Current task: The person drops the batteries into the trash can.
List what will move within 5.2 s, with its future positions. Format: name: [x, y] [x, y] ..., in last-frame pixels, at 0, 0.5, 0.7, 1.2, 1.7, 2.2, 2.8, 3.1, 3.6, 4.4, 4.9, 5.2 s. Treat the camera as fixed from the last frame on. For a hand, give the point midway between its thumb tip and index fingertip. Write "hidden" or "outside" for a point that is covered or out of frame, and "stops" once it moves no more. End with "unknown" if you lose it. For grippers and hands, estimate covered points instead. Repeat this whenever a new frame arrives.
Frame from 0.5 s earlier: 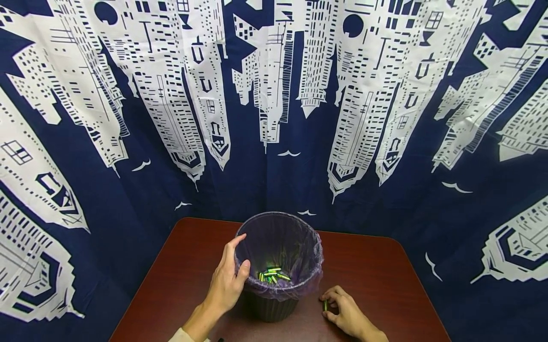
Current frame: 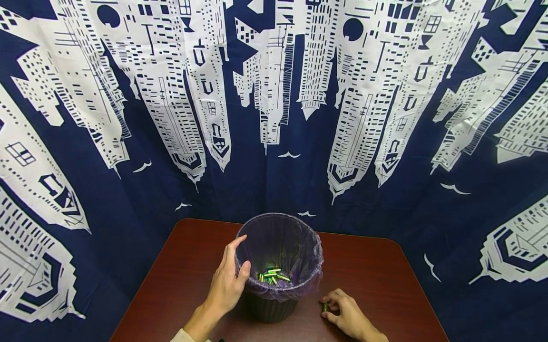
small green battery: [325, 308] [331, 289] [334, 278] [337, 254] [332, 242] [318, 232] [300, 224] [290, 220] [278, 219] hidden hidden hidden
right hand: [327, 309] [332, 290] [335, 279] [339, 255] [335, 242] [321, 233] [301, 226] [293, 223] [281, 221] [279, 223] [282, 225] [287, 226]

